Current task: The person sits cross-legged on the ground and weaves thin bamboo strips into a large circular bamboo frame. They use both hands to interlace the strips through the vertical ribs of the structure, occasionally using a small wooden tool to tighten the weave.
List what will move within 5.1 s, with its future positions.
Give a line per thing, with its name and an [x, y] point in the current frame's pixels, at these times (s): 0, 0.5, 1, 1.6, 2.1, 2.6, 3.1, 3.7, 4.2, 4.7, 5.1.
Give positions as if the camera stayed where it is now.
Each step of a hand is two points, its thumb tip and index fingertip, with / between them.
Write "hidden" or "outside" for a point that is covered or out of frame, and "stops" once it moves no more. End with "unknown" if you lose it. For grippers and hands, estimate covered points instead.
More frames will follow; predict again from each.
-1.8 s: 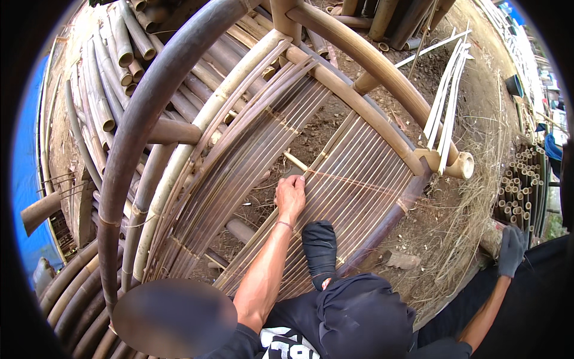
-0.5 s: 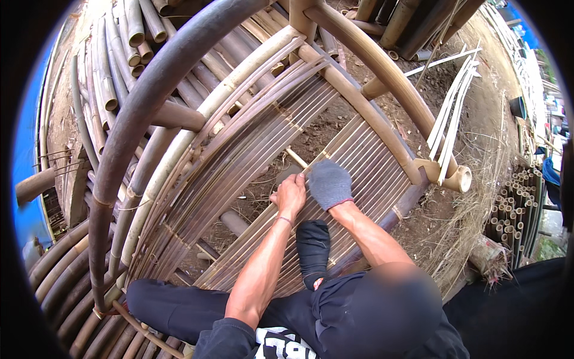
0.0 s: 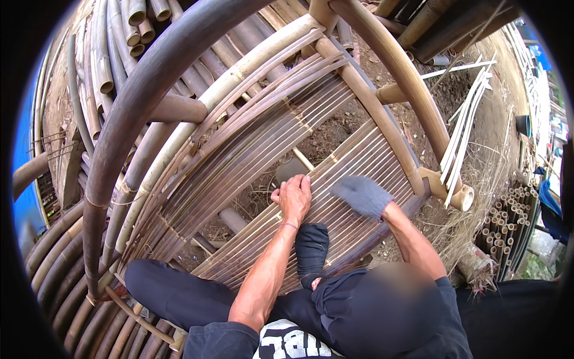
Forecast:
long thin bamboo slat: hidden hidden hidden [229, 206] [222, 229] [258, 205] [249, 219] stops
thin brown binding strand: [327, 186] [326, 194] [340, 182] hidden hidden hidden [387, 172] [303, 161] [371, 189] [381, 220] [317, 177]
left hand: [307, 177]/[305, 179] [308, 177]/[305, 178] [305, 180]/[301, 175] [202, 237]/[201, 234] [229, 236]/[224, 233] [288, 188]/[285, 181] [334, 163]/[325, 150] [299, 162]/[301, 164] [297, 161]/[299, 161] [304, 168]/[303, 170] [306, 171]/[302, 167]
right hand: [339, 188]/[337, 187] [332, 194]/[339, 198] [348, 185]/[355, 189] [325, 135]/[321, 126] [341, 132]/[341, 130] [335, 138]/[339, 140] [436, 171]/[431, 172] [310, 156]/[312, 152] [417, 246]/[422, 240] [448, 284]/[452, 281] [324, 177]/[332, 169]

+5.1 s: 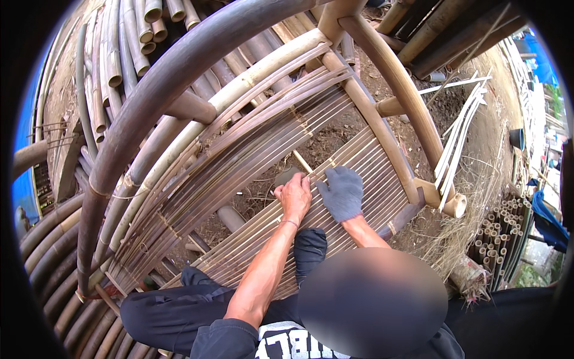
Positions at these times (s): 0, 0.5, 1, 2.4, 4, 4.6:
thin brown binding strand: [317, 183] [322, 177] [317, 195] hidden hidden hidden
thin brown binding strand: hidden hidden hidden [219, 249] [222, 294] [216, 227]
left hand: [307, 178]/[303, 174] [309, 178]/[308, 180] [308, 179]/[307, 180] [213, 256]/[215, 253] [206, 284]/[212, 275] [213, 233]/[216, 220]
right hand: [324, 184]/[332, 176] [327, 171]/[326, 167] [320, 196]/[327, 201] [309, 245]/[311, 232] [225, 304]/[233, 296] [222, 229]/[226, 225]

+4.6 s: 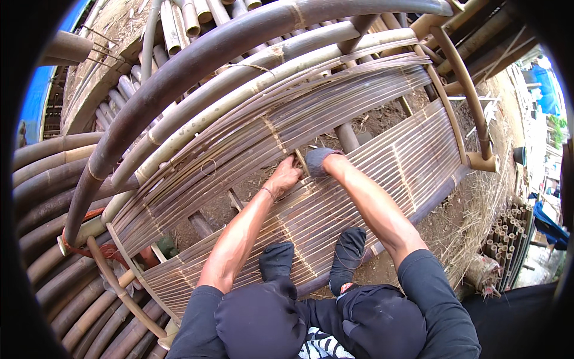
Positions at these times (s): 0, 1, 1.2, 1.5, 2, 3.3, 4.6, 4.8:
thin brown binding strand: [301, 165] [302, 171] [297, 189] [343, 194] [363, 211] [368, 231] [330, 183] [337, 185]
left hand: [299, 171]/[302, 159] [303, 173]/[302, 172] [299, 179]/[300, 179] [299, 175]/[301, 173] [286, 175]/[281, 173] [316, 186]/[319, 174] [307, 184]/[303, 185] [308, 185]/[302, 178]
right hand: [311, 167]/[312, 165] [311, 171]/[310, 169] [307, 174]/[307, 165] [398, 221]/[395, 221] [500, 303]/[502, 303] [448, 304]/[449, 306] [342, 182]/[352, 188] [350, 187]/[352, 190]

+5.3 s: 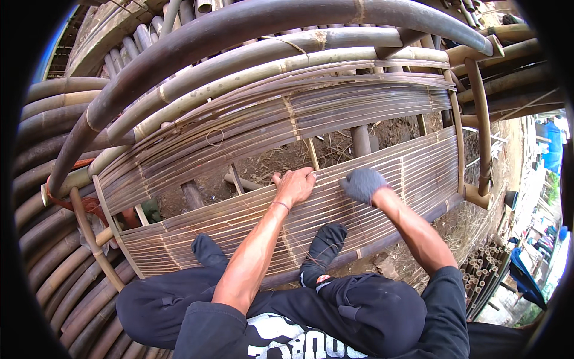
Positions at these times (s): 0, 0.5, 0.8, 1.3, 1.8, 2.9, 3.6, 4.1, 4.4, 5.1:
thin brown binding strand: [334, 180] [330, 182] [339, 190] [340, 195] hidden hidden hidden hidden hidden hidden
thin brown binding strand: hidden hidden hidden hidden [324, 240] [247, 179] [278, 203] [271, 215] [215, 225] [241, 221]
left hand: [314, 176]/[310, 173] [315, 180]/[313, 172] [312, 180]/[311, 173] [295, 203]/[301, 192] [326, 248]/[325, 244] [235, 186]/[239, 169] [222, 177]/[219, 168] [223, 213]/[225, 208] [124, 201]/[124, 193] [211, 246]/[206, 243]
right hand: [339, 174]/[351, 184] [329, 190]/[336, 194] [341, 193]/[345, 204] [360, 198]/[360, 210] [441, 231]/[452, 233] [263, 175]/[266, 174] [341, 233]/[343, 228] [398, 295]/[398, 298] [371, 285]/[378, 280] [317, 241]/[320, 231]

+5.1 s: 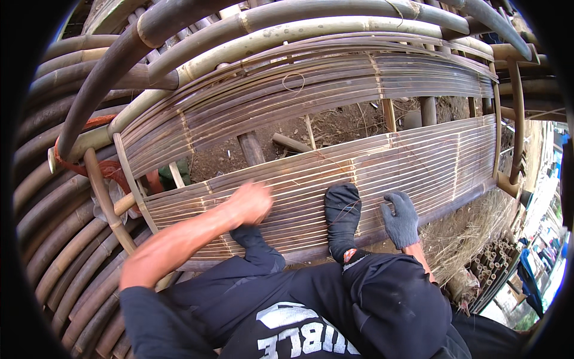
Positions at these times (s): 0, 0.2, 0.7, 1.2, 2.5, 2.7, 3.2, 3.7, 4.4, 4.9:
thin brown binding strand: [300, 182] [300, 182] [318, 152] [344, 201] [326, 167] [327, 163] [317, 160] [330, 172] hidden hidden
left hand: [264, 210]/[257, 207] [239, 204]/[223, 205] [301, 117]/[303, 120] [309, 157]/[305, 160] [312, 175]/[309, 157] [315, 175]/[309, 153] [315, 181]/[308, 155] [316, 182]/[312, 152] [217, 189]/[220, 178] [222, 210]/[225, 203]
right hand: [385, 205]/[389, 196] [370, 185]/[377, 174] [332, 163]/[342, 164] [382, 199]/[391, 190] [331, 160]/[337, 161] [331, 166]/[336, 168] [318, 122]/[317, 138] [324, 162]/[332, 167] [457, 158]/[465, 150] [325, 169]/[320, 153]

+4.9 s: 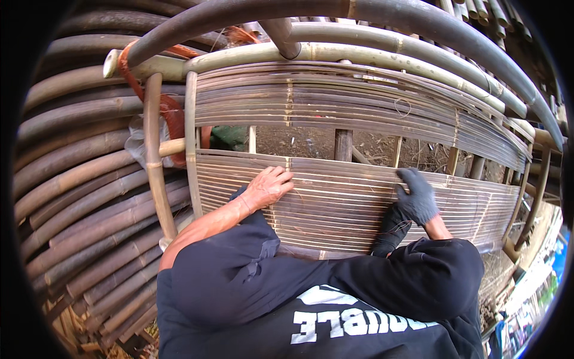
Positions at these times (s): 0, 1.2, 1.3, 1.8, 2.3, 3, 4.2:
thin brown binding strand: [294, 193] [257, 179] [256, 178] [259, 181] [275, 164] hidden [253, 156]
left hand: [287, 191]/[292, 185] [272, 218]/[274, 211] [272, 219]/[272, 213] [271, 215]/[272, 209] [270, 159]/[270, 144] [240, 145]/[240, 152] [249, 155]/[250, 155]
right hand: [399, 186]/[400, 172] [383, 191]/[382, 176] [381, 191]/[381, 180] [368, 181]/[374, 185] [293, 190]/[296, 188] [371, 146]/[378, 146] [258, 158]/[258, 145]

